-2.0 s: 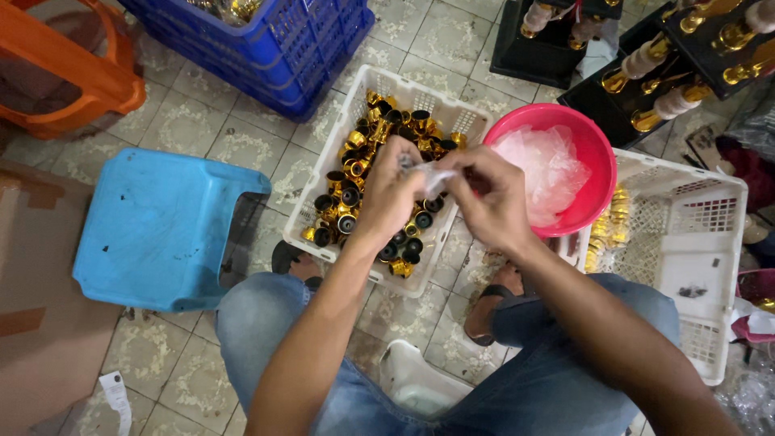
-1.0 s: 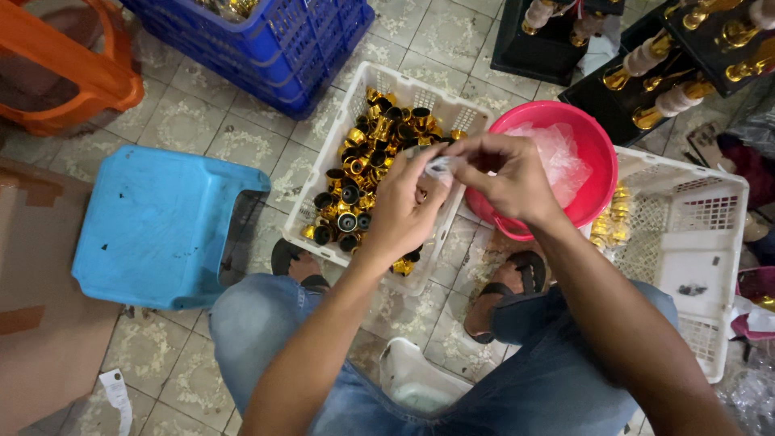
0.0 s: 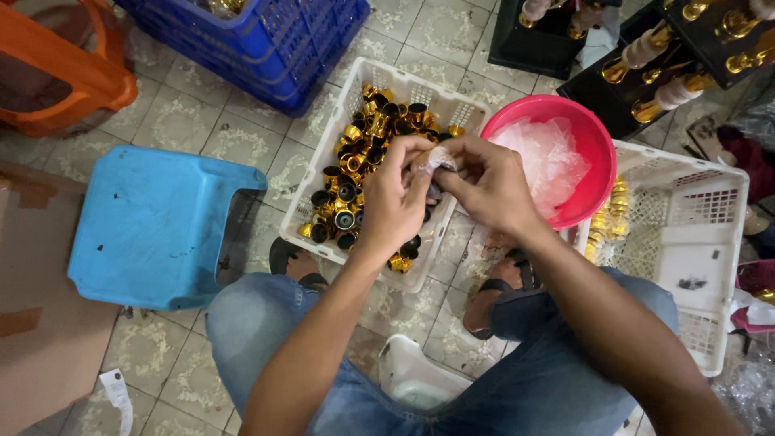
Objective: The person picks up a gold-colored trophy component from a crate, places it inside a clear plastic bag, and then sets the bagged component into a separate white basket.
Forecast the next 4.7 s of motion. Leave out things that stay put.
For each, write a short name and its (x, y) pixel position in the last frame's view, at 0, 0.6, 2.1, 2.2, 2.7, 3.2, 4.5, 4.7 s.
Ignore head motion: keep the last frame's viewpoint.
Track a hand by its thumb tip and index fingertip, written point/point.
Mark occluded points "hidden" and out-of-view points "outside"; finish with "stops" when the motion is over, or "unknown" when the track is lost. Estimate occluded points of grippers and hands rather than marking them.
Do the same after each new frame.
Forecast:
gold trophy component in clear bag: (436, 172) (430, 181) (599, 245) (602, 242) (644, 233) (644, 233) hidden hidden
small clear plastic bag: hidden hidden hidden hidden hidden hidden (459, 144) (485, 135)
left hand: (426, 169)/(429, 148) (419, 178)/(421, 165) (424, 225)/(408, 220) (418, 224)/(401, 219) (385, 235)/(378, 233) (402, 242)/(396, 237) (361, 172)/(360, 180) (338, 200)/(338, 196)
right hand: (435, 179)/(433, 151) (425, 188)/(413, 155) (593, 251)/(615, 249) (593, 251)/(613, 248) (591, 182)/(594, 174) (554, 173)/(555, 170) (471, 129)/(490, 122) (503, 126)/(513, 108)

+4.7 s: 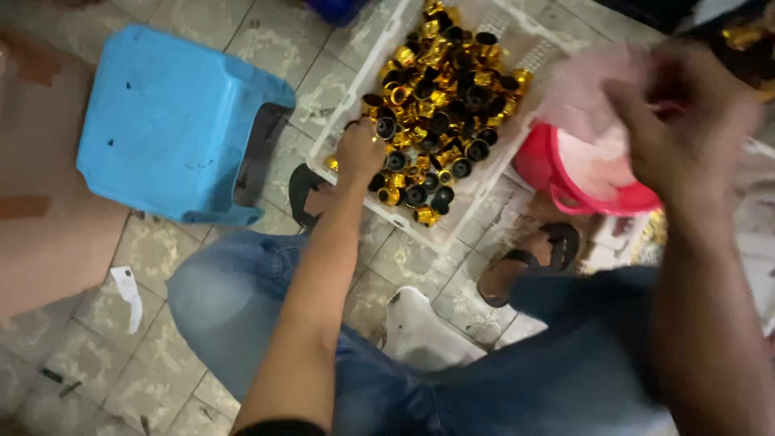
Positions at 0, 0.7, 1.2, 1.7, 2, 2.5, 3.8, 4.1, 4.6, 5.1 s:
gold and black trophy component: hidden (389, 110) (422, 112) (483, 114) (469, 68) (524, 90) (526, 91) (502, 124) (516, 103) (572, 89)
small clear plastic bag: (587, 94) (549, 105) (541, 84) (532, 110) (545, 24) (545, 36) (515, 81) (508, 105) (525, 87) (561, 79)
left hand: (377, 138)/(376, 133) (390, 104)/(394, 96) (520, 72)/(511, 80) (509, 123)/(508, 110) (503, 56)/(507, 46) (488, 56)/(501, 58) (505, 92)/(494, 101) (494, 77)/(491, 82) (501, 86)/(512, 86) (545, 116)/(565, 117)
right hand: (616, 86)/(639, 65) (582, 102)/(580, 91) (548, 74)/(569, 75) (549, 116)/(566, 80) (547, 100)/(568, 88) (518, 92)/(522, 87) (538, 94)/(540, 96) (518, 113)/(525, 112) (539, 100)/(542, 96) (580, 73)/(590, 57)

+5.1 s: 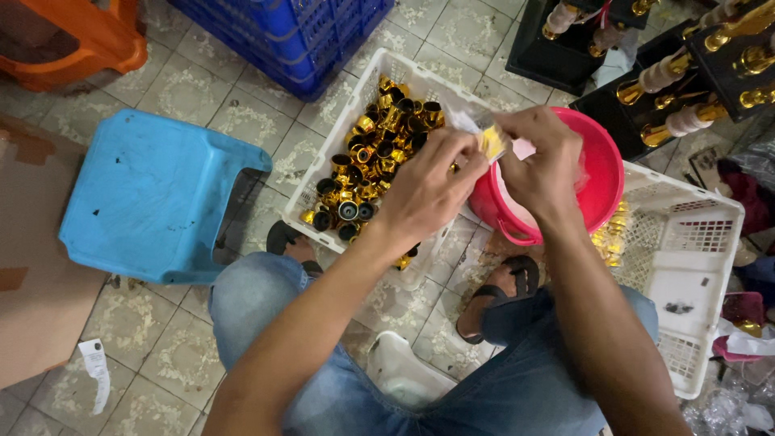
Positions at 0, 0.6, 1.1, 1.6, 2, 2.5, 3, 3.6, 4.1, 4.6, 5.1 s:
gold and black trophy component: (489, 143) (488, 116) (498, 117) (416, 118) (428, 91) (455, 96) (474, 104) (455, 110) (451, 119) (516, 138) (635, 279)
small clear plastic bag: (480, 136) (493, 113) (499, 135) (446, 126) (450, 100) (457, 93) (474, 101) (455, 108) (451, 119) (512, 136) (638, 280)
left hand: (472, 163)/(487, 163) (464, 145)/(452, 138) (480, 171)/(462, 173) (442, 132)/(436, 107) (453, 106)/(438, 90) (460, 107)/(448, 55) (472, 123)/(473, 85) (455, 113)/(452, 107) (437, 111)/(441, 113) (487, 163)/(481, 138) (369, 123)/(361, 126)
right hand: (494, 131)/(498, 119) (461, 149)/(468, 143) (475, 125)/(482, 120) (478, 130)/(476, 109) (460, 108)/(465, 102) (462, 116)/(452, 100) (476, 105)/(481, 90) (459, 114)/(456, 100) (456, 141)/(453, 100) (509, 161)/(521, 115) (645, 280)/(634, 281)

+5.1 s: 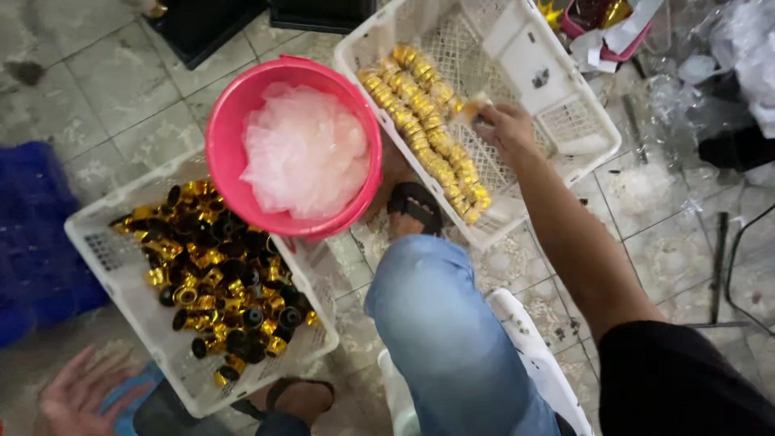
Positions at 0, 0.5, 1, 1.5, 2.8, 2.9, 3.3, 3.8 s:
small clear plastic bag: (475, 108) (466, 117) (459, 114) hidden hidden hidden hidden hidden
small clear plastic bag: hidden hidden hidden hidden (77, 321) (92, 315) (66, 342) (14, 396)
left hand: (63, 379)/(95, 349) (86, 362)/(103, 332) (62, 381)/(92, 354) (55, 401)/(81, 374) (105, 379)/(99, 359) (118, 357)/(117, 351) (103, 366)/(83, 374) (36, 409)/outside
right hand: (477, 103)/(475, 110) (464, 118)/(479, 117) (454, 118)/(475, 109) (399, 91)/(407, 80) (154, 336)/(137, 322) (157, 324)/(149, 307) (122, 329)/(104, 314) (245, 233)/(241, 225)

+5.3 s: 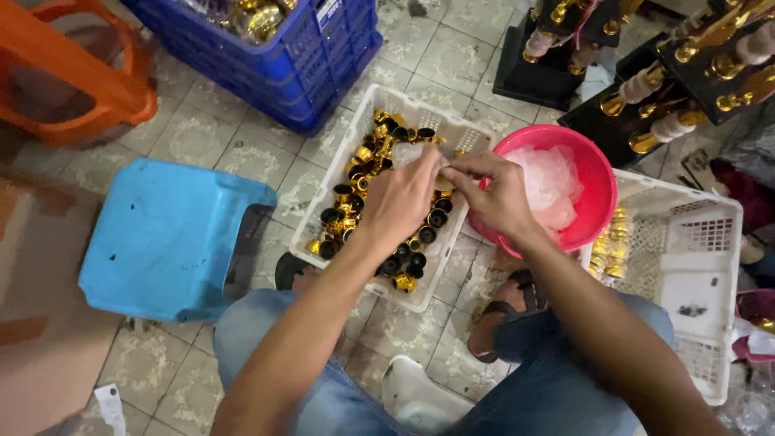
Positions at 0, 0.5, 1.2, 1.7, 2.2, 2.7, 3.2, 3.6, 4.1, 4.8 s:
small clear plastic bag: (419, 157) (462, 146) (469, 146) (454, 165) (438, 152) (428, 158) (426, 148) (414, 157) (422, 166) (419, 177)
gold and black trophy component: (443, 177) (441, 139) (454, 123) (421, 152) (410, 155) (419, 148) (426, 147) (414, 157) (422, 166) (419, 177)
left hand: (431, 171)/(440, 166) (476, 182)/(467, 175) (449, 165)/(453, 178) (439, 151)/(430, 131) (431, 156)/(428, 148) (426, 163)/(424, 137) (426, 171)/(431, 133) (407, 153)/(417, 147) (427, 181)/(427, 165) (416, 174)/(424, 167)
right hand: (445, 174)/(445, 165) (445, 158)/(445, 150) (448, 154)/(448, 149) (439, 168)/(427, 162) (446, 152)/(471, 127) (422, 180)/(426, 169) (428, 165)/(430, 157) (420, 179)/(419, 163) (419, 186)/(423, 145) (417, 198)/(416, 154)

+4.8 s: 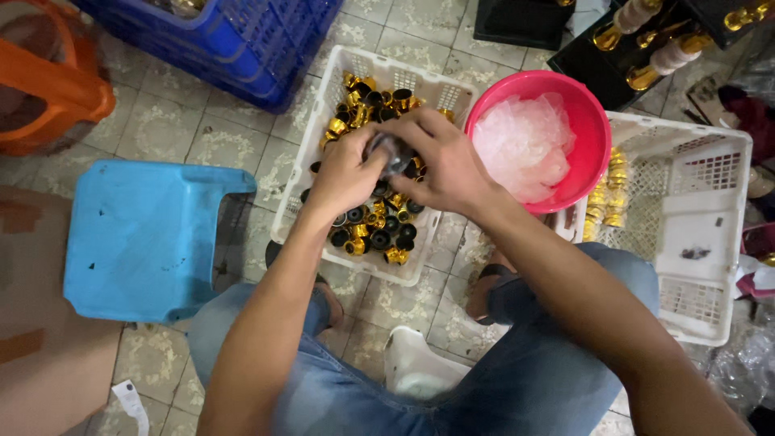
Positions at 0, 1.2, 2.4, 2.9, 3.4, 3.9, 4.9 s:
small clear plastic bag: (390, 154) (607, 244) hidden hidden hidden hidden hidden
gold and black trophy component: (390, 154) (607, 244) hidden hidden hidden hidden hidden
small clear plastic bag: hidden hidden hidden hidden (482, 111) (287, 99) (313, 107)
left hand: (387, 151)/(395, 141) (379, 143)/(377, 154) (370, 142)/(377, 146) (380, 148)/(386, 151) (441, 156)/(430, 152) (269, 124)/(262, 114) (297, 101)/(289, 99)
right hand: (390, 178)/(383, 130) (601, 241)/(605, 252) (554, 156)/(558, 147) (491, 148)/(497, 143) (490, 130)/(488, 123) (397, 123)/(399, 128) (400, 129)/(407, 91)

